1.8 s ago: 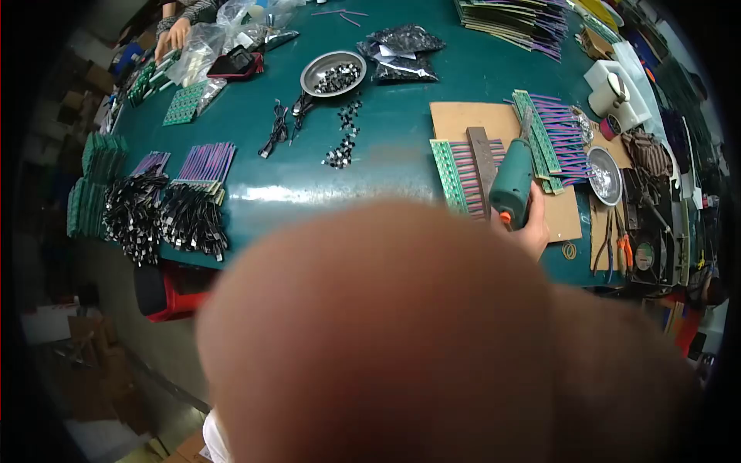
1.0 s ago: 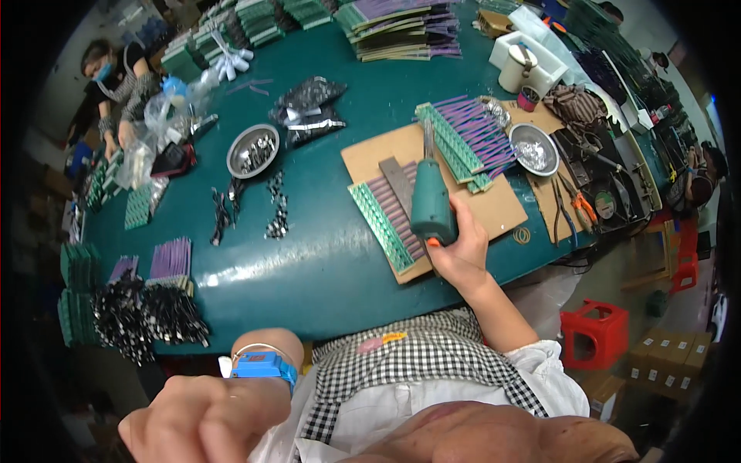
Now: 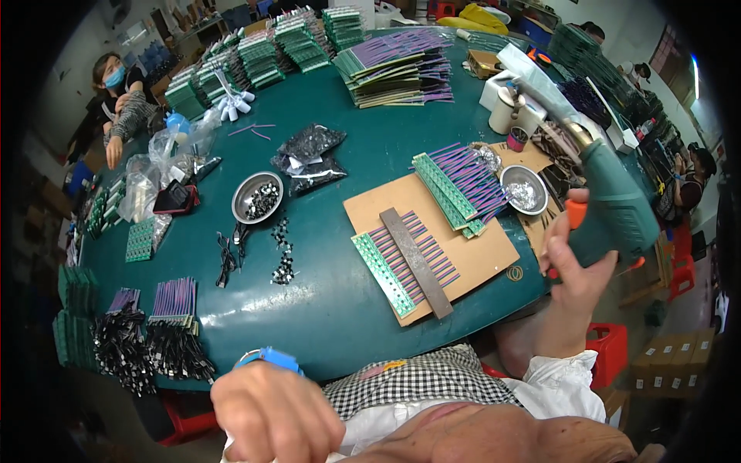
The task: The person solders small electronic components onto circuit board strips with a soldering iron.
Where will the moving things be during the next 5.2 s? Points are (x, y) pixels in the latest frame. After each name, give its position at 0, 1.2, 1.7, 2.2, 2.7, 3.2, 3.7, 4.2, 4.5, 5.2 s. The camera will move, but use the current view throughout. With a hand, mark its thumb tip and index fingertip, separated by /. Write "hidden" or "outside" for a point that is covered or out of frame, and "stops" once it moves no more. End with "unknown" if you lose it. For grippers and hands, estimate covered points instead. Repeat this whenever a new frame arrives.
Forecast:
green soldering gun: (616, 199) (465, 225) (448, 227) (427, 238) (462, 235) (471, 248) (468, 251) stops
small black electronic component: hidden hidden (412, 274) (399, 276) (353, 244) stops
left hand: (238, 445)/(259, 448) (422, 292)/(420, 280) (415, 282)/(412, 277) (396, 289)/(399, 285) (352, 250)/(353, 256) stops
right hand: (551, 239)/(569, 192) (430, 279)/(438, 238) (425, 274)/(432, 232) (409, 281)/(411, 265) (446, 276)/(446, 244) (452, 297)/(450, 262) (451, 299)/(447, 267) (446, 299)/(440, 268) (444, 296)/(441, 271) (446, 302)/(443, 277)

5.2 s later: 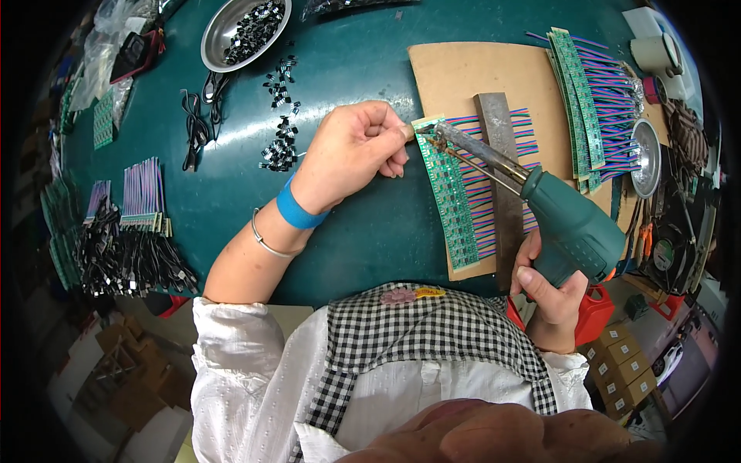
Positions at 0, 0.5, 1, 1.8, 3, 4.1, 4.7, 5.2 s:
green soldering gun: (572, 219) (595, 213) (608, 213) (608, 211) (549, 175) (576, 223) (570, 215) (571, 217)
small black electronic component: hidden hidden hidden hidden (486, 264) hidden (419, 142) (419, 143)
left hand: (410, 130)/(406, 143) (410, 128)/(406, 141) (380, 111)/(382, 118) (307, 75)/(297, 73) (472, 255)/(473, 244) unknown
right hand: (520, 273)/(531, 233) (547, 268)/(557, 208) (559, 270)/(569, 209) (557, 269)/(568, 208) (491, 241)/(513, 180) (531, 279)/(548, 221) (526, 273)/(540, 224) (526, 271)/(538, 224)

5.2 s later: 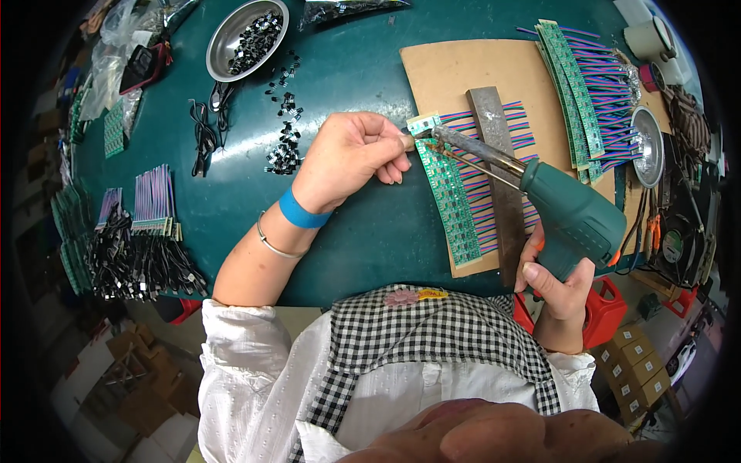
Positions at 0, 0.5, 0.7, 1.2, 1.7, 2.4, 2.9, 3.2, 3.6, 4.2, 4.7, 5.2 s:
green soldering gun: (572, 208) (600, 214) (601, 212) (608, 202) (611, 202) (604, 204) (598, 193) (559, 176) (568, 179) (585, 200) (584, 222) (579, 223)
small black electronic component: hidden hidden hidden hidden hidden hidden (359, 146) (421, 202) (489, 272) (422, 169) (418, 151) (418, 151)
left hand: (409, 139)/(408, 148) (409, 139)/(408, 148) (410, 137)/(410, 146) (391, 130)/(394, 130) (313, 117)/(299, 115) (306, 131)/(292, 129) (349, 145)/(353, 138) (481, 284)/(500, 282) (480, 272)/(486, 250) (415, 169)/(413, 177) (411, 148)/(408, 157) (411, 149)/(409, 157)
right hand: (529, 266)/(539, 218) (555, 268)/(562, 220) (560, 265)/(568, 207) (562, 264)/(570, 202) (564, 264)/(576, 205) (558, 270)/(571, 205) (549, 268)/(557, 198) (503, 265)/(512, 194) (498, 259)/(515, 192) (520, 259)/(542, 200) (536, 279)/(551, 220) (532, 280)/(545, 224)

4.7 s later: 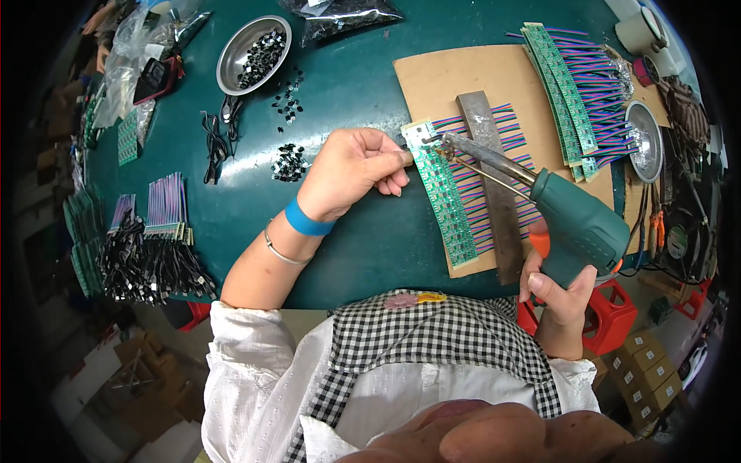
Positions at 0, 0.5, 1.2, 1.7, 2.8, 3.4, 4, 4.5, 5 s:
green soldering gun: (579, 219) (574, 220) (569, 214) (589, 216) (607, 211) (601, 210) (540, 193) (509, 204) (514, 206)
small black electronic component: hidden hidden hidden hidden hidden hidden (449, 247) (452, 262) (448, 260)
left hand: (408, 154)/(405, 163) (408, 156)/(406, 164) (408, 156)/(408, 164) (408, 156)/(408, 164) (312, 108)/(308, 103) (307, 115)/(301, 117) (437, 243)/(431, 235) (452, 270)/(443, 259) (432, 259)/(437, 258)
right hand: (533, 278)/(547, 219) (530, 279)/(541, 223) (528, 274)/(538, 224) (544, 272)/(552, 230) (566, 275)/(570, 216) (561, 277)/(566, 216) (487, 256)/(498, 212) (462, 256)/(474, 234) (472, 259)/(478, 248)

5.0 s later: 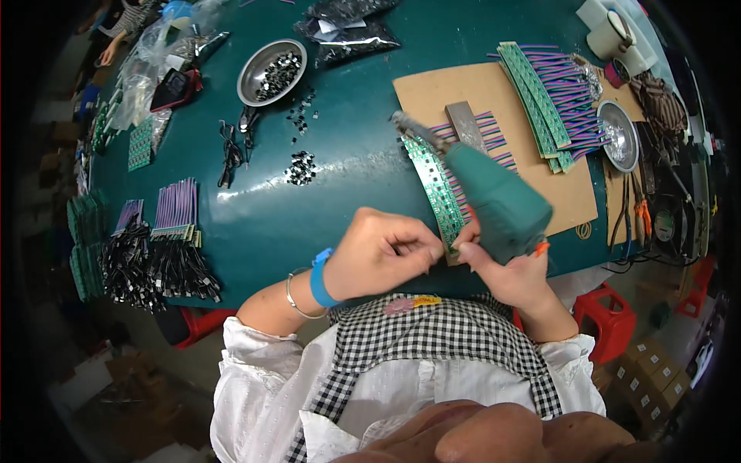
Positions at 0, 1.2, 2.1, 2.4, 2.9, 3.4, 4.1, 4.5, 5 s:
green soldering gun: (499, 197) (558, 216) (558, 221) (580, 207) (576, 209) (580, 211) (580, 214) (570, 201) (518, 187)
small black electronic component: (445, 249) (415, 172) (415, 172) (415, 172) stops
left hand: (430, 248)/(434, 248) (411, 174)/(410, 183) stops
right hand: (466, 247)/(470, 236) (522, 272)/(528, 225) (524, 269)/(531, 243) (545, 258)/(547, 214) (544, 262)/(545, 216) (547, 268)/(547, 219) (551, 269)/(556, 215) (534, 265)/(537, 207) (479, 265)/(483, 202)

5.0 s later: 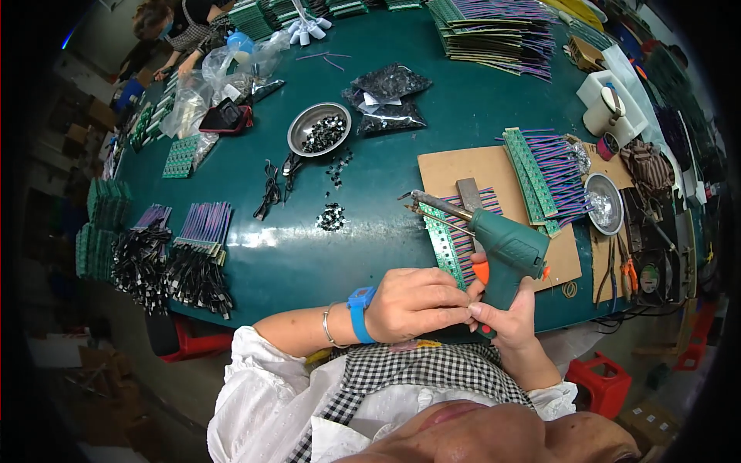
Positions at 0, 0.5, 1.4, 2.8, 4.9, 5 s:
green soldering gun: (509, 242) (513, 247) (548, 262) (544, 275) (562, 265) (557, 269)
small black electronic component: hidden (465, 297) (424, 238) hidden (430, 239) hidden
left hand: (454, 319)/(470, 308) (457, 302)/(457, 296) (420, 238)/(419, 245) unknown
right hand: (474, 304)/(480, 255) (471, 297)/(488, 252) (519, 306)/(525, 269) (514, 317)/(520, 285) (531, 308)/(533, 275) (528, 312)/(532, 277)

